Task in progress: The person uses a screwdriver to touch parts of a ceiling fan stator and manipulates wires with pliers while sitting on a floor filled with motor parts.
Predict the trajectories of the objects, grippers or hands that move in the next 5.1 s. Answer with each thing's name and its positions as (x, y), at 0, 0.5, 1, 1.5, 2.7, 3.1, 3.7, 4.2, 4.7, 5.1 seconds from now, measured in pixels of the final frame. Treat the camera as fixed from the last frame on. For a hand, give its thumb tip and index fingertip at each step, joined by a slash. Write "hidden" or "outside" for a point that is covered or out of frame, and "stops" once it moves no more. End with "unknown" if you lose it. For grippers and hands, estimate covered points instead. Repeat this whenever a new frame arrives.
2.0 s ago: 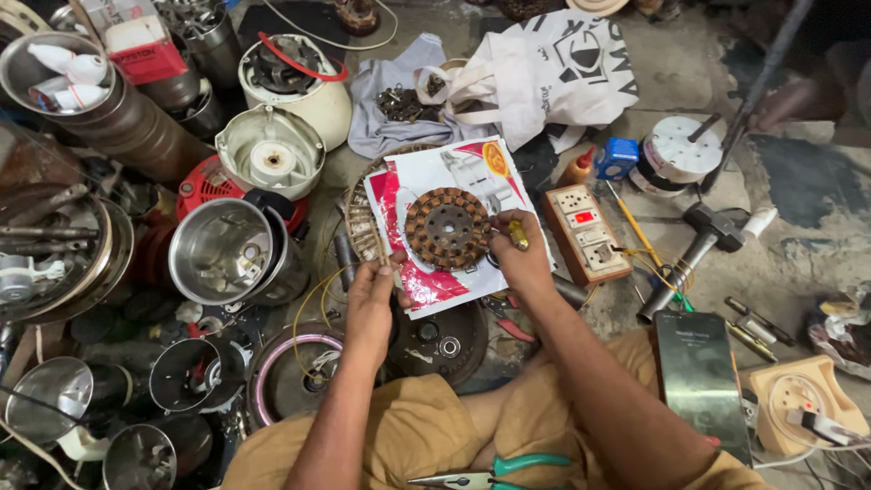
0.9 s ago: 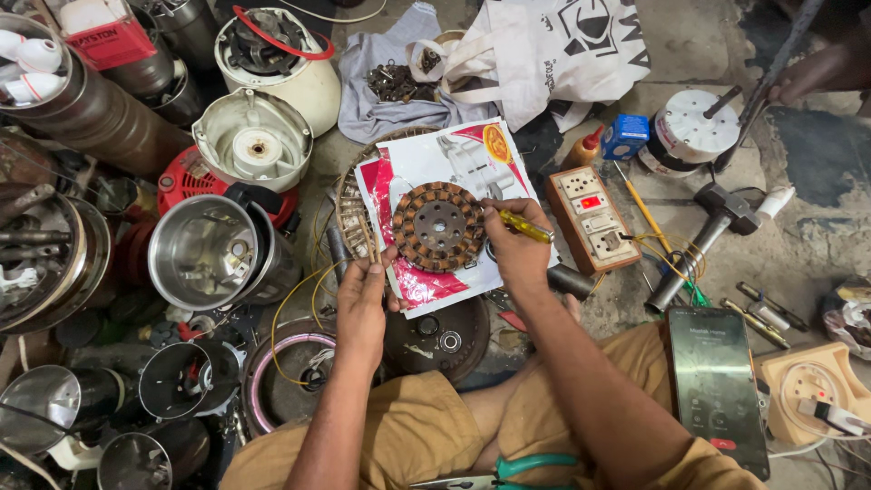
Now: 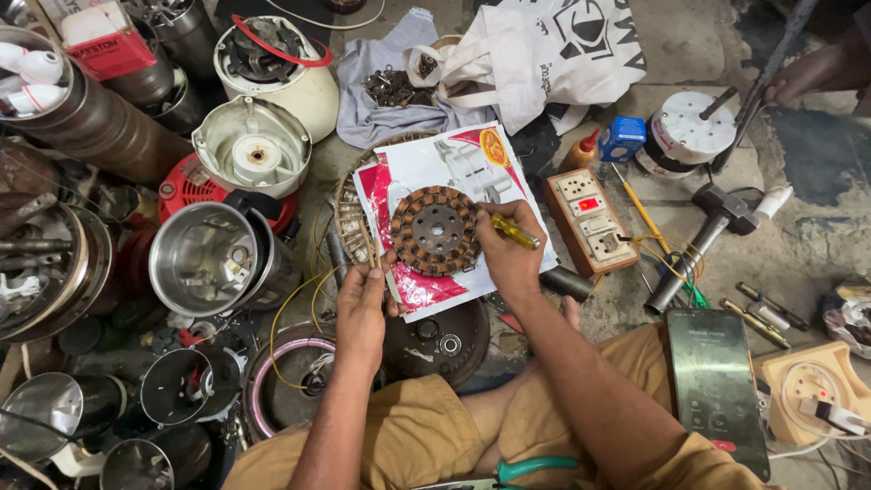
yellow tester screwdriver: (510, 230) (507, 223) (511, 224) (509, 223) (508, 223) (511, 222) (559, 229) (521, 337) (573, 318) (576, 318)
test probe with yellow wire: (372, 253) (371, 253) (371, 252) (368, 252) (368, 251) (368, 251) (367, 249) (458, 261) (419, 219) (255, 239)
test probe with black wire: (377, 252) (376, 252) (376, 250) (374, 250) (374, 249) (373, 249) (372, 248) (463, 263) (533, 266) (538, 263)
left hand: (375, 270)/(388, 266) (376, 271)/(386, 268) (375, 270)/(386, 266) (375, 270)/(385, 268) (374, 268)/(386, 269) (373, 269)/(383, 269) (373, 269)/(384, 268) (463, 292)/(466, 276) (402, 246)/(402, 218) (260, 254)/(251, 238)
right hand: (480, 213)/(487, 214) (479, 208)/(486, 209) (479, 208)/(487, 209) (477, 208)/(485, 209) (476, 207)/(485, 207) (479, 208)/(485, 206) (526, 208)/(524, 204) (490, 325)/(482, 327) (549, 303)/(535, 301) (554, 302)/(545, 295)

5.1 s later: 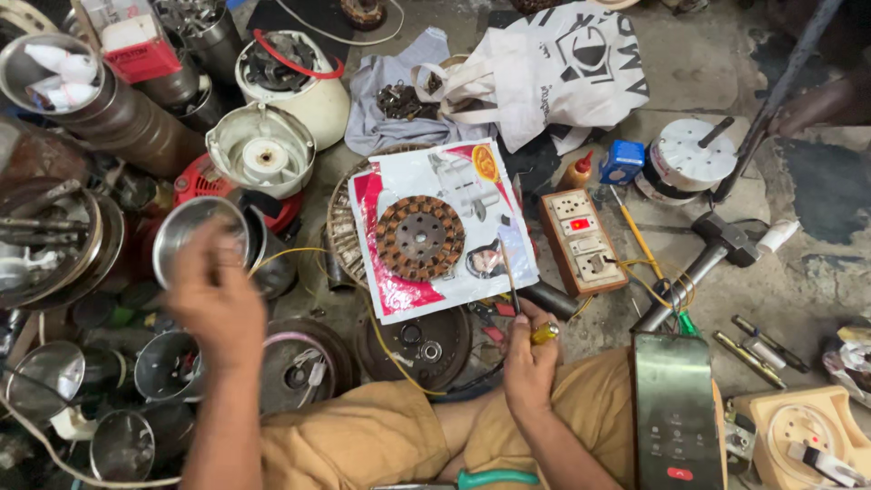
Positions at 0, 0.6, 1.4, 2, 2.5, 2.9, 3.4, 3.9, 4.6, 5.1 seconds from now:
yellow tester screwdriver: (543, 333) (516, 324) (518, 322) (518, 323) (518, 321) (518, 321) (520, 323) (521, 320) (519, 329) (513, 333)
test probe with yellow wire: (225, 229) (407, 220) (410, 218) (411, 220) (410, 219) (413, 221) (411, 221) (411, 219) (386, 255) (399, 244)
test probe with black wire: (510, 276) (481, 267) (483, 264) (482, 264) (481, 267) (482, 268) (486, 268) (485, 266) (483, 273) (472, 275)
left hand: (227, 243)/(221, 227) (376, 238)/(391, 216) (378, 240)/(393, 215) (382, 242)/(395, 215) (377, 240)/(391, 217) (380, 243)/(394, 216) (379, 242)/(393, 217) (378, 241)/(393, 215) (358, 286)/(364, 254) (374, 270)/(377, 245)
right hand: (522, 316)/(515, 308) (501, 303)/(505, 286) (500, 305)/(503, 290) (500, 305)/(498, 289) (497, 305)/(495, 294) (497, 306)/(493, 296) (498, 307)/(496, 296) (499, 306)/(497, 294) (499, 314)/(501, 297) (492, 314)/(494, 301)

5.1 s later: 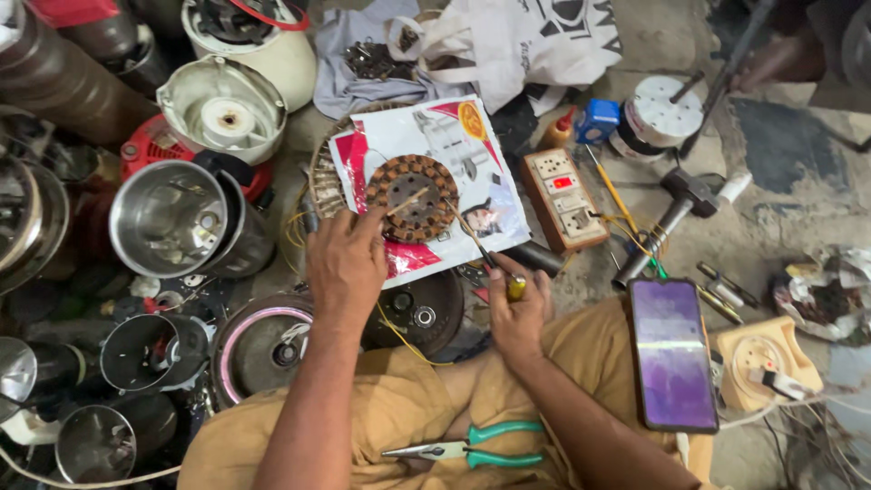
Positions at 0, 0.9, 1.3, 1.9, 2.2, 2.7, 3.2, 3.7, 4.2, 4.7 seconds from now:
yellow tester screwdriver: (517, 287) (529, 220) (526, 220) (526, 219) (524, 221) (524, 222) (498, 263) (505, 203) (442, 184) (498, 206)
test probe with yellow wire: (403, 206) (402, 215) (404, 215) (417, 232) (421, 243) (421, 246) (354, 212) (299, 191) (305, 187) (309, 193)
test probe with black wire: (472, 235) (473, 195) (473, 195) (473, 197) (474, 198) (473, 197) (463, 224) (306, 192) (312, 188) (315, 192)
left hand: (378, 235)/(380, 208) (368, 240)/(379, 210) (369, 243)/(380, 213) (381, 251)/(396, 223) (388, 257)/(401, 236) (388, 260)/(400, 237) (361, 226)/(361, 217) (327, 222)/(327, 220) (330, 220)/(331, 217) (334, 223)/(336, 221)
right hand: (496, 272)/(496, 259) (502, 216)/(497, 209) (500, 217)/(497, 210) (500, 218)/(496, 212) (499, 218)/(496, 211) (500, 219)/(497, 213) (466, 245)/(467, 221) (482, 203)/(484, 188) (428, 198)/(435, 189) (476, 214)/(478, 209)

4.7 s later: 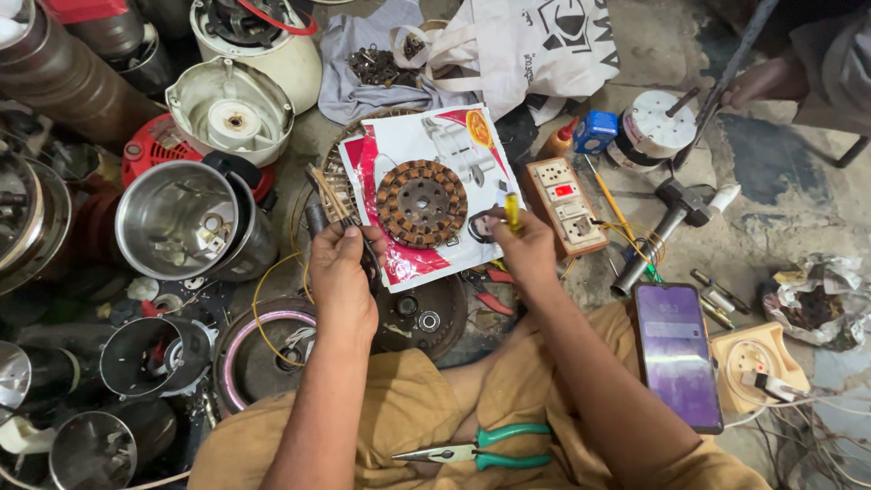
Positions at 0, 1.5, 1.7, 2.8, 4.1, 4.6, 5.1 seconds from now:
yellow tester screwdriver: (512, 212) (524, 216) (524, 217) (522, 218) (521, 217) (532, 218) (484, 314)
test probe with yellow wire: (328, 196) (339, 200) (340, 199) (346, 198) (347, 200) (335, 204) (441, 254)
test probe with black wire: (335, 196) (344, 199) (345, 198) (350, 198) (352, 199) (340, 203) (445, 256)
left hand: (353, 227)/(354, 225) (355, 223)/(368, 222) (357, 223)/(370, 220) (360, 223)/(372, 218) (362, 225)/(372, 221) (352, 224)/(362, 221) (449, 286)/(454, 274)
right hand: (490, 221)/(491, 215) (487, 210)/(493, 212) (485, 211)/(492, 211) (484, 212)/(490, 212) (484, 211)/(488, 213) (497, 207)/(503, 207) (458, 319)/(454, 307)

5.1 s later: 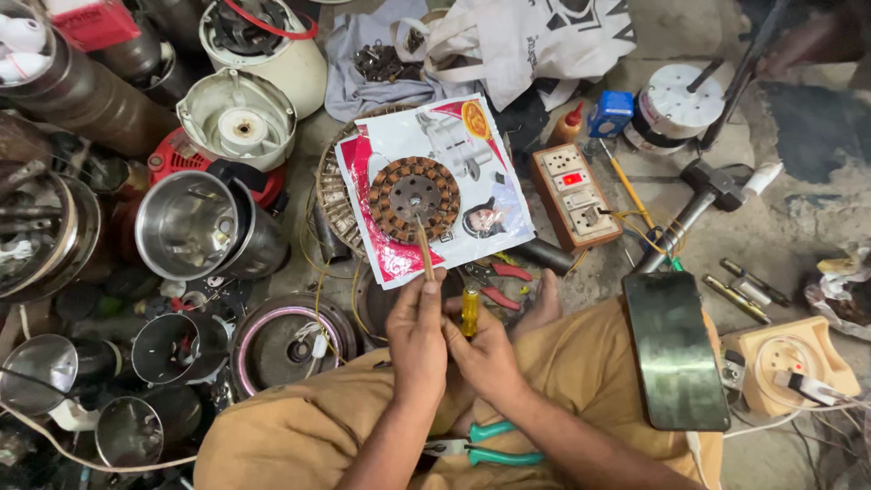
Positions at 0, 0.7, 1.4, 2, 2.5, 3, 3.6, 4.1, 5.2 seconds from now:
yellow tester screwdriver: (470, 313) (513, 272) (508, 273) (509, 272) (508, 270) (512, 267) (508, 271) stops
test probe with yellow wire: (425, 253) (424, 271) (441, 265) (441, 261) (419, 228) stops
test probe with black wire: (429, 255) (484, 249) (481, 251) (482, 250) (480, 243) stops
left hand: (431, 285)/(441, 272) (420, 290)/(421, 268) (427, 294)/(427, 270) (429, 287)/(428, 264) (412, 263)/(406, 238) (414, 262)/(407, 245) stops
right hand: (442, 318)/(439, 306) (495, 281)/(488, 277) (491, 283)/(486, 275) (492, 280)/(485, 281) (493, 279)/(486, 277) (494, 276)/(489, 272) (494, 272)/(501, 275) (496, 272)/(501, 271) (498, 276)/(503, 268)

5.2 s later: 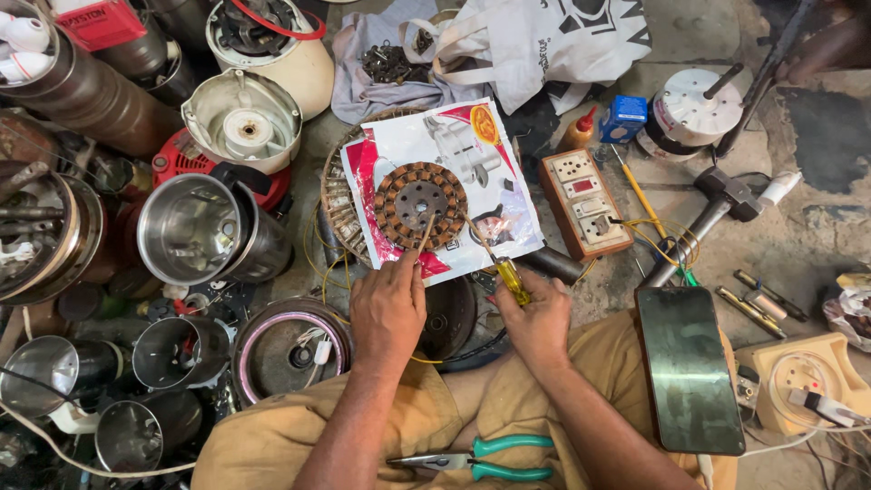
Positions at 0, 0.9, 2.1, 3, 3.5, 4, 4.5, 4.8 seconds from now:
yellow tester screwdriver: (513, 283) (512, 279) (447, 308) (532, 199) (523, 200) (517, 204) stops
test probe with yellow wire: (425, 235) (450, 264) (397, 254) (347, 227) stops
test probe with black wire: (485, 245) (485, 244) (403, 257) (352, 225) stops
left hand: (418, 270)/(411, 252) (429, 294)/(431, 276) (410, 280)/(419, 278) (360, 248)/(374, 237) (364, 247)/(378, 242) (362, 246)/(379, 248) (363, 247)/(377, 235) (361, 246)/(376, 237)
right hand: (502, 282)/(506, 274) (500, 280)/(506, 275) (439, 311)/(440, 295) (495, 186)/(500, 190) (485, 187)/(493, 195) (477, 190)/(489, 197) stops

